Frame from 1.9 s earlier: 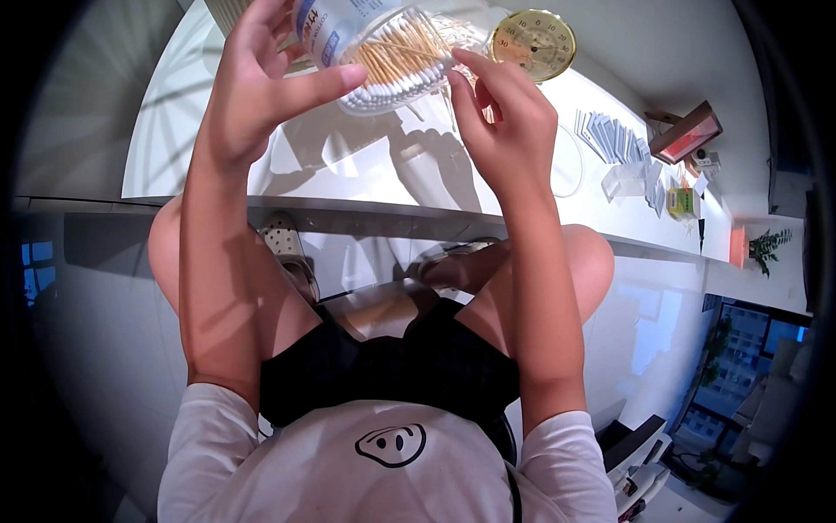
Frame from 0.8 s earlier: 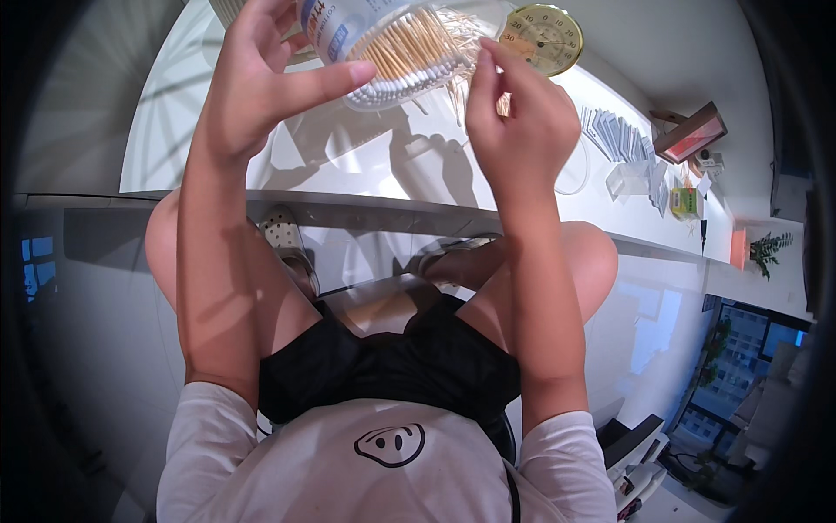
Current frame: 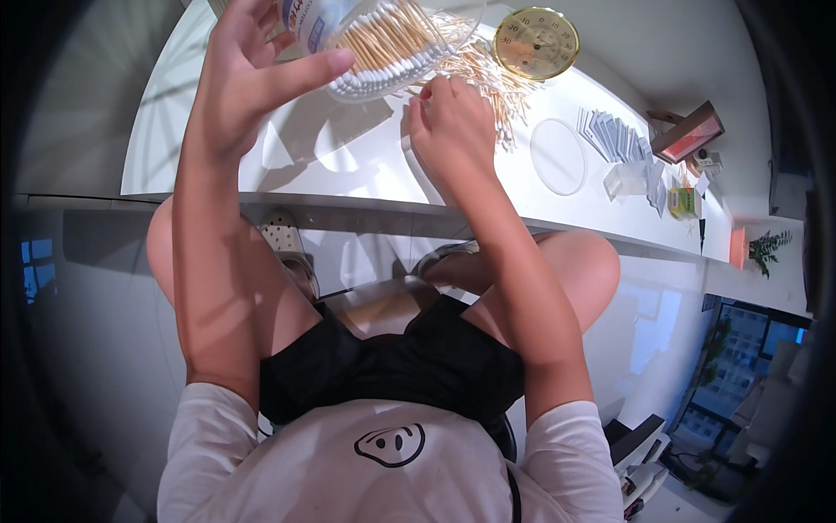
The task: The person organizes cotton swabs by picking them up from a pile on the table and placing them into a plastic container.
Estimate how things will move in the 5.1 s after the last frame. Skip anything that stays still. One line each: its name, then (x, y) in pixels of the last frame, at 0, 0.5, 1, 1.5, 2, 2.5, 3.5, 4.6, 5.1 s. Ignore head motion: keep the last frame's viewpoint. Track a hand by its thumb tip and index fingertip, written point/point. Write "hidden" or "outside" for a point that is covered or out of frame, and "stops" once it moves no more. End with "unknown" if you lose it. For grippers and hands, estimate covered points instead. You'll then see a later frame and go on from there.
clear plastic cotton swab container: (372, 38) (366, 26) (402, 30) (372, 28) (383, 32) (389, 34) (375, 29) (389, 38) (383, 32)
left hand: (356, 82)/outside (332, 62)/outside (358, 89)/outside (344, 67)/outside (350, 70)/outside (346, 63)/outside (332, 63)/outside (378, 84)/outside (376, 86)/outside
right hand: (418, 102)/(426, 100) (512, 81)/(511, 80) (458, 67)/(466, 55) (472, 113)/(472, 110) (474, 122)/(472, 112) (464, 93)/(470, 72) (480, 137)/(476, 127) (428, 63)/(434, 65) (409, 69)/(411, 60)

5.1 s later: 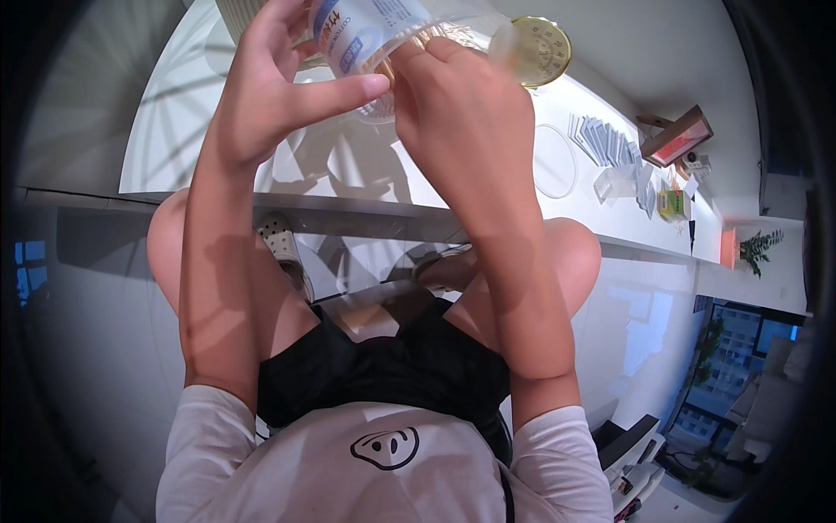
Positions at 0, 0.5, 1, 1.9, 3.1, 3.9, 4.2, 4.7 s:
small bunch of cotton swabs: hidden hidden hidden hidden (486, 79) (476, 101) (472, 103) (515, 100)
right hand: (405, 78)/(407, 68) (424, 63)/(424, 44) (380, 100)/(374, 83) (433, 118)/(460, 113) (469, 68)/(463, 78) (447, 76)/(460, 102) (437, 75)/(445, 87) (563, 55)/(541, 30)

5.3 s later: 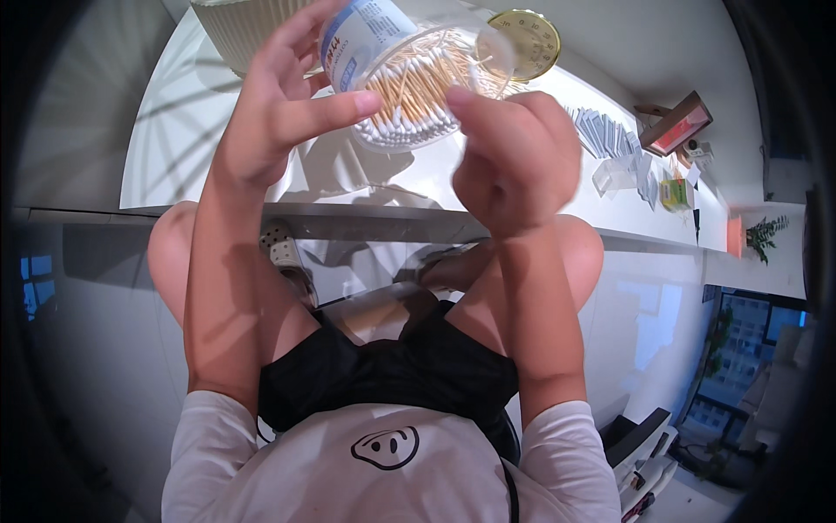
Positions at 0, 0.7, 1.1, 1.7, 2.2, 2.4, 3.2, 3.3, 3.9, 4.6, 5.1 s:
clear plastic cotton swab container: (409, 73) (402, 72) (384, 60) (387, 60) (356, 51) (358, 50) (276, 32) (275, 33) (311, 25) (304, 27) (302, 29)
left hand: (355, 101)/(351, 4) (366, 97)/(356, 8) (327, 81)/outside (348, 91)/outside (340, 83)/outside (338, 78)/outside (227, 51)/outside (228, 55)/outside (255, 59)/outside (252, 58)/outside (248, 64)/outside
right hand: (454, 119)/(441, 82) (442, 76)/(441, 61) (443, 92)/(442, 72) (439, 91)/(421, 69) (413, 125)/(425, 120) (394, 121)/(409, 116) (361, 104)/(370, 83) (363, 100)/(371, 85) (388, 53)/(390, 42) (493, 5)/(490, 18) (467, 18)/(470, 14)

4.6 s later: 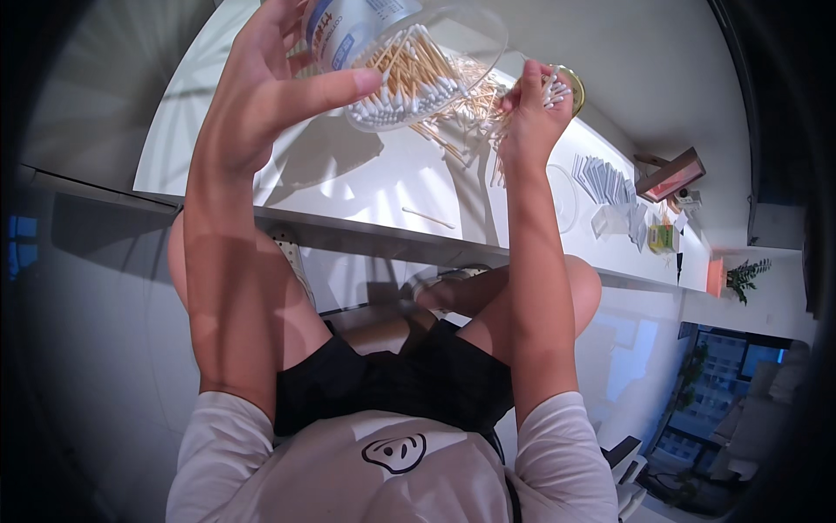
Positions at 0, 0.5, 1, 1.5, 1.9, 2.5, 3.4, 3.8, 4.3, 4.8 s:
clear plastic cotton swab container: (401, 58) (402, 60) (394, 61) (402, 67) (403, 68) (404, 70) (406, 76) stops
large bunch of cotton swabs: (543, 97) (545, 107) (453, 138) (448, 137) (454, 137) (507, 126) (443, 127) (438, 131) (451, 131) (469, 122)
left hand: (367, 80)/outside (368, 87)/outside (393, 114)/outside (373, 84)/outside unknown
right hand: (539, 59)/(531, 68) (518, 70)/(520, 65) (412, 120)/(428, 109) (416, 129)/(416, 135) (429, 128)/(437, 135) (483, 96)/(476, 119) (408, 115)/(409, 114) (412, 122)/(416, 112) (421, 123)/(438, 128) (439, 112)/(452, 116)

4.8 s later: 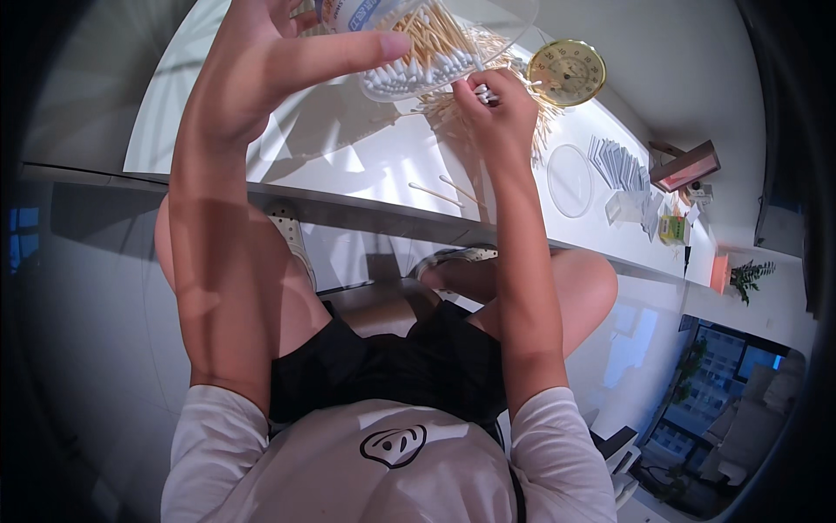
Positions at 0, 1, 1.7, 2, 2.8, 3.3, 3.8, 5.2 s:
clear plastic cotton swab container: (419, 34) (446, 42) (441, 32) (456, 47) (474, 83) (478, 87) (476, 88) (482, 91)
left hand: (403, 48)/outside (421, 63)/outside (423, 56)/outside (421, 73)/outside (426, 98)/outside (433, 98)/outside (434, 115)/outside (441, 125)/outside
right hand: (451, 83)/(465, 88) (458, 23)/(479, 39) (430, 62)/(443, 17) (559, 90)/(626, 43) (474, 138)/(544, 52) (478, 123)/(546, 53) (470, 125)/(544, 53) (493, 112)/(507, 103)

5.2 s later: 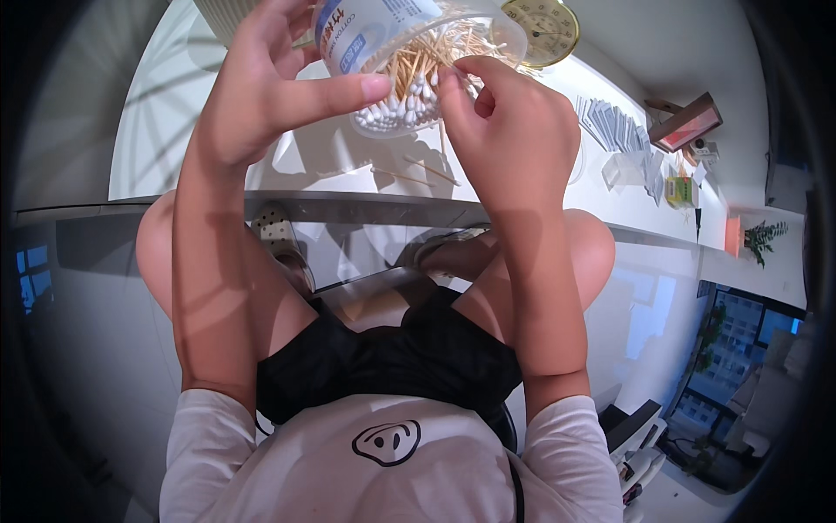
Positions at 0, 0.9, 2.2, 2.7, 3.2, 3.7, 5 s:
clear plastic cotton swab container: (413, 58) (411, 53) (401, 45) (410, 47) stops
left hand: (360, 102)/outside (354, 89)/outside (367, 96)/outside (386, 79)/outside (383, 72)/outside (383, 73)/outside (385, 64)/outside
right hand: (442, 79)/(459, 67) (475, 57)/(572, 25) (451, 41)/(471, 49) (453, 45)/(464, 51) (483, 61)/(485, 45) (473, 76)/(476, 61) (484, 56)/(491, 40)

